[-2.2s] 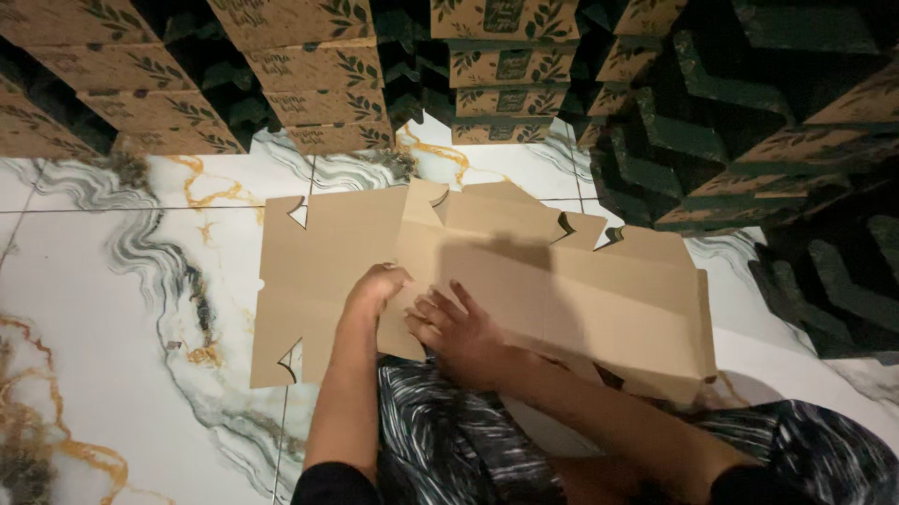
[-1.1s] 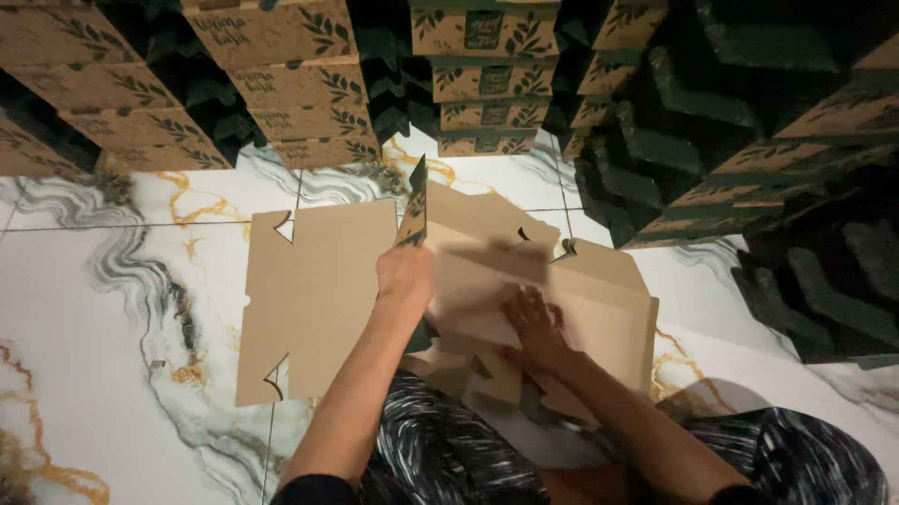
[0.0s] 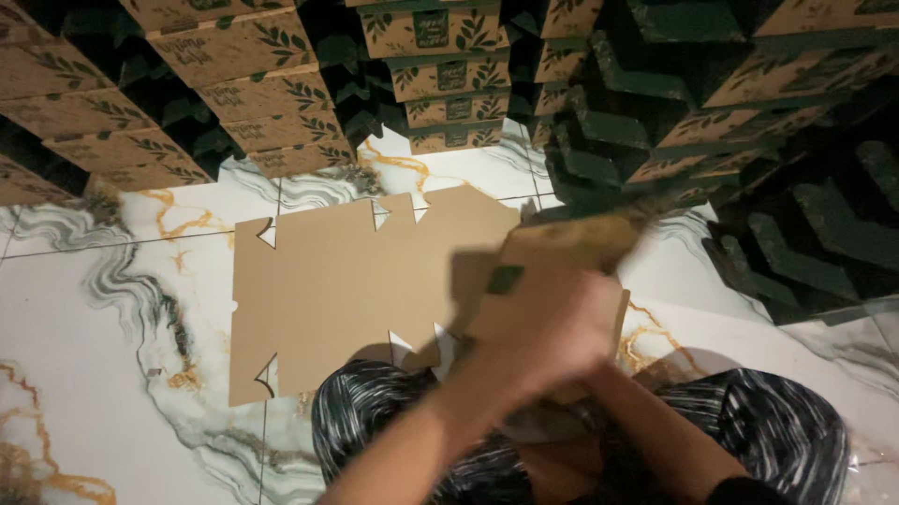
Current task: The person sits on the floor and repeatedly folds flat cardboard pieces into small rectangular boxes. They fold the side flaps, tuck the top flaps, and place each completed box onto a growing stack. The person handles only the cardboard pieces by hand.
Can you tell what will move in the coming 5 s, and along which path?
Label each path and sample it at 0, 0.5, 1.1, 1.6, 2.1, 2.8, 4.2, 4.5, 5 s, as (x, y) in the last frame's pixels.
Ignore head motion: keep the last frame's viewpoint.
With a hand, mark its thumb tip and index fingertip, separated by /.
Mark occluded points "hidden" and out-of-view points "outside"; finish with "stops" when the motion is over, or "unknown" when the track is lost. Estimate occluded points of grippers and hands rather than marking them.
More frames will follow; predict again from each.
stack of flat cardboard box blanks: (548, 288) (573, 303) (498, 295) (664, 319) (543, 241) (461, 222) (479, 230) (510, 215) (510, 215)
left hand: (585, 327)/(585, 318) (652, 349)/(647, 344) (452, 233)/(465, 237) (561, 289)/(539, 274) (394, 275)/(396, 248) (311, 378)/(316, 365) (447, 290)/(459, 251) (442, 237)/(456, 192) (457, 236)/(467, 190)
right hand: (513, 343)/(512, 296) (508, 329)/(507, 283) (528, 363)/(528, 323) (536, 349)/(534, 316) (505, 275)/(499, 249) (508, 299)/(505, 272) (533, 241)/(533, 210) (584, 186)/(599, 139) (627, 278)/(641, 234)

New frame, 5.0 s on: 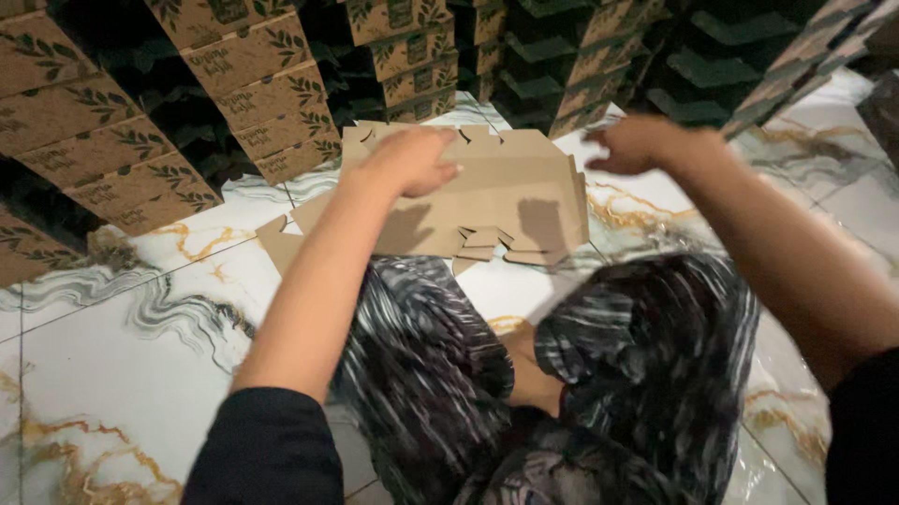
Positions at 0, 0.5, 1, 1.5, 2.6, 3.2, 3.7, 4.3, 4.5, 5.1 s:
leaf-printed cardboard box: hidden (455, 224) (479, 248) (480, 260) (473, 192) (489, 198) (470, 212) (479, 191) (468, 195) (466, 195)
left hand: (457, 169)/(450, 136) (435, 217)/(439, 218) (460, 224)/(460, 235) (462, 232)/(439, 256) (444, 178)/(454, 199) (475, 191)/(496, 193) (486, 208)/(495, 193) (496, 200)/(493, 192) (490, 209)/(487, 198) (490, 226)/(488, 244)
right hand: (583, 171)/(579, 142) (497, 274)/(485, 237) (498, 274)/(498, 277) (501, 219)/(503, 208) (534, 170)/(526, 153) (520, 193)/(504, 171) (495, 202)/(483, 167) (491, 186)/(483, 168) (526, 163)/(525, 138) (515, 167)/(503, 142)

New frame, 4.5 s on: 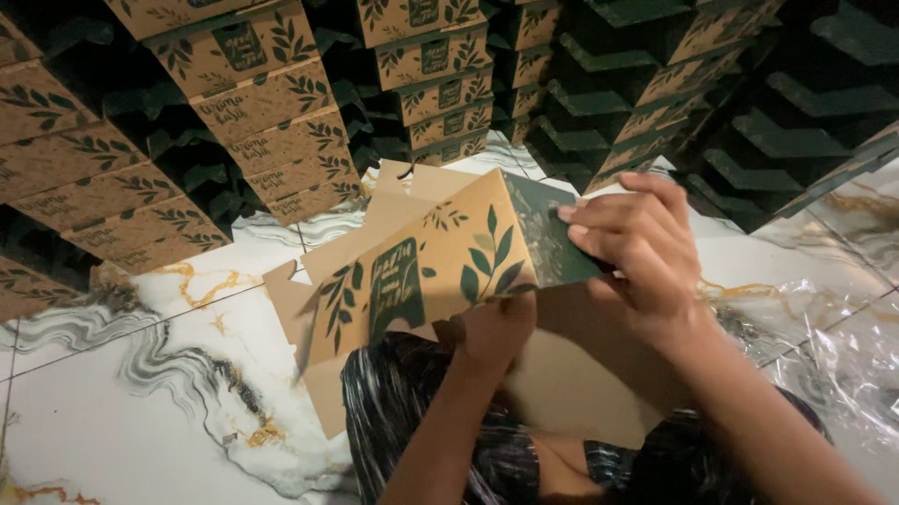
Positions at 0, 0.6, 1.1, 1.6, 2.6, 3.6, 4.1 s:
leaf-printed cardboard box: (499, 274) (494, 261) (410, 156) (504, 226) (466, 271) (495, 282) (463, 261)
left hand: (520, 277)/(518, 264) (516, 285)/(513, 303) (512, 246)/(522, 226) (492, 314)/(495, 306) (468, 251)/(460, 251) (500, 268)/(515, 253) (512, 257)/(514, 254)
right hand: (573, 262)/(576, 238) (557, 253)/(547, 230) (637, 198)/(665, 147) (595, 233)/(654, 207) (578, 304)/(568, 280) (471, 293)/(454, 247) (510, 236)/(511, 221)

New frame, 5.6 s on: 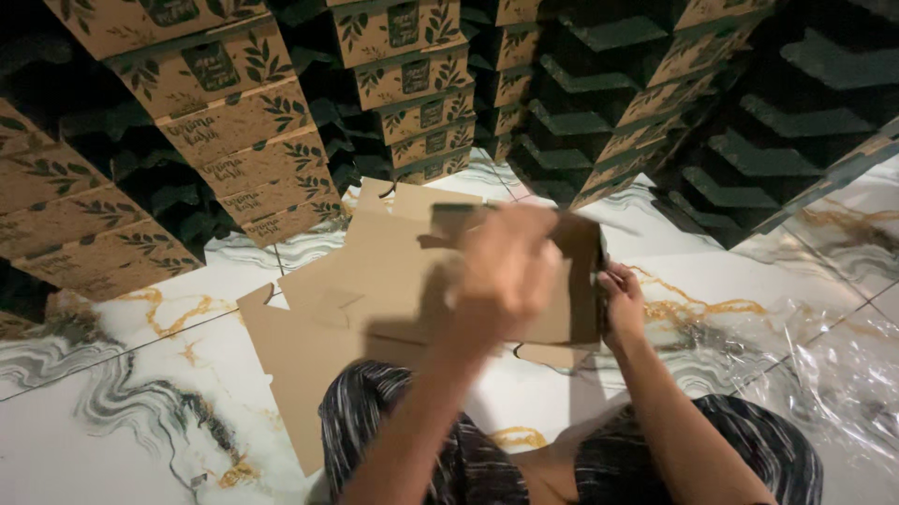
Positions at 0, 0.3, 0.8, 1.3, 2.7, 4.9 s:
leaf-printed cardboard box: (527, 278) (532, 306) (523, 311) (518, 292) (513, 277) hidden
left hand: (548, 257)/(541, 226) (516, 281)/(501, 284) (503, 323)/(461, 287) (500, 348)/(491, 286) (490, 298)/(474, 300) (416, 284)/(419, 286)
right hand: (599, 267)/(604, 253) (608, 294)/(600, 291) (560, 300)/(564, 303) (550, 347)/(561, 287) (566, 310)/(570, 294) (758, 16)/outside

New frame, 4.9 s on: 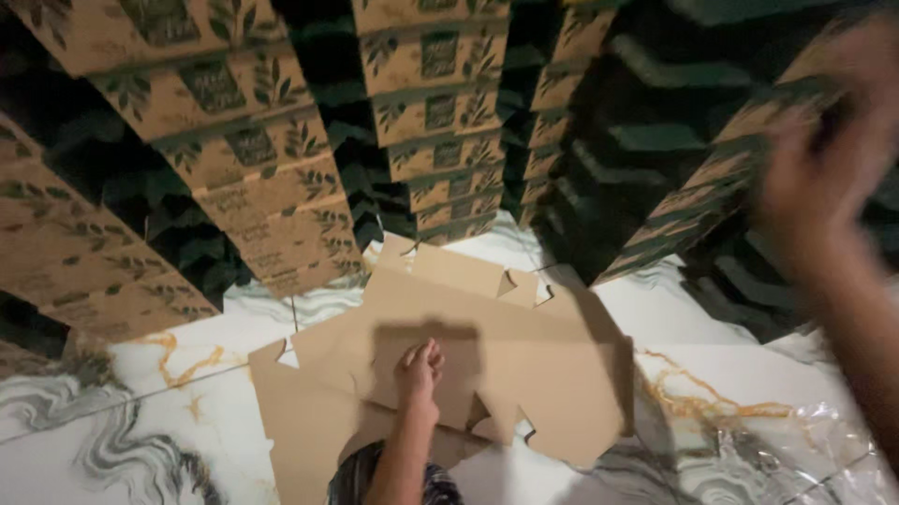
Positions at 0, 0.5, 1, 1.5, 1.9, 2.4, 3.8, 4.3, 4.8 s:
leaf-printed cardboard box: (499, 358) (501, 363) (510, 359) (493, 402) (463, 440) (494, 377) (473, 384) (494, 395) (482, 402)
left hand: (429, 338)/(432, 340) (477, 324)/(486, 324) (479, 322)/(486, 322) (489, 323)/(441, 310) (459, 368)/(439, 359) (474, 377)/(476, 427) (580, 390)/(587, 373) (547, 397)/(541, 383) (531, 398)/(529, 391)
right hand: (804, 128)/(850, 81) (537, 294)/(538, 271) (549, 306)/(548, 299) (563, 470)/(539, 439) outside/(527, 504) (611, 426)/(605, 399) outside/(526, 498) (579, 440)/(585, 430) (600, 459)/(601, 462)

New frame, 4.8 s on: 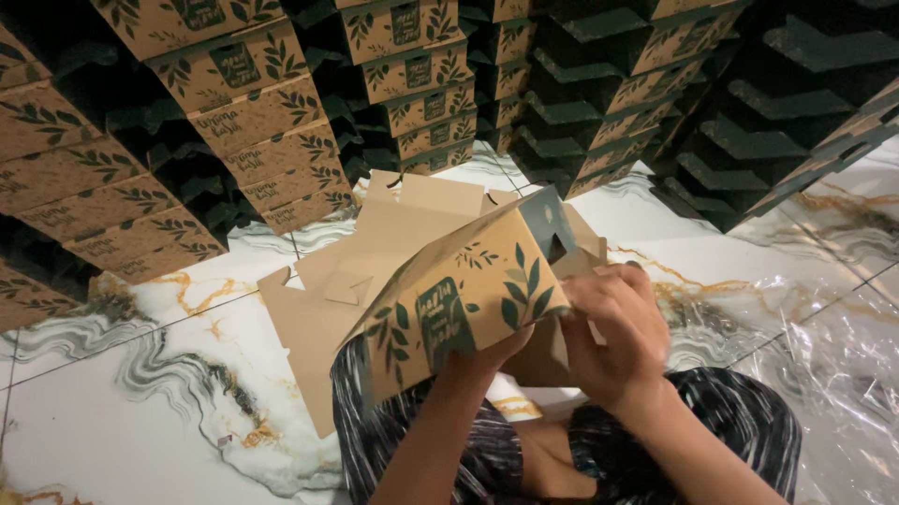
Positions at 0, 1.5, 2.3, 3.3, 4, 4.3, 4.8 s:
leaf-printed cardboard box: (471, 295) (454, 284) (470, 290) (474, 291) (455, 301) (436, 272) (449, 276)
left hand: (518, 302)/(517, 298) (522, 239)/(507, 240) (491, 267)/(487, 259) (522, 297)/(529, 299) (546, 310)/(531, 289) (521, 264)/(519, 269) (525, 255)/(523, 255)
right hand: (567, 300)/(564, 291) (528, 375)/(517, 328) (602, 335)/(601, 321) (569, 320)/(561, 301) (464, 272)/(467, 265) (513, 241)/(513, 227) (542, 262)/(541, 250)

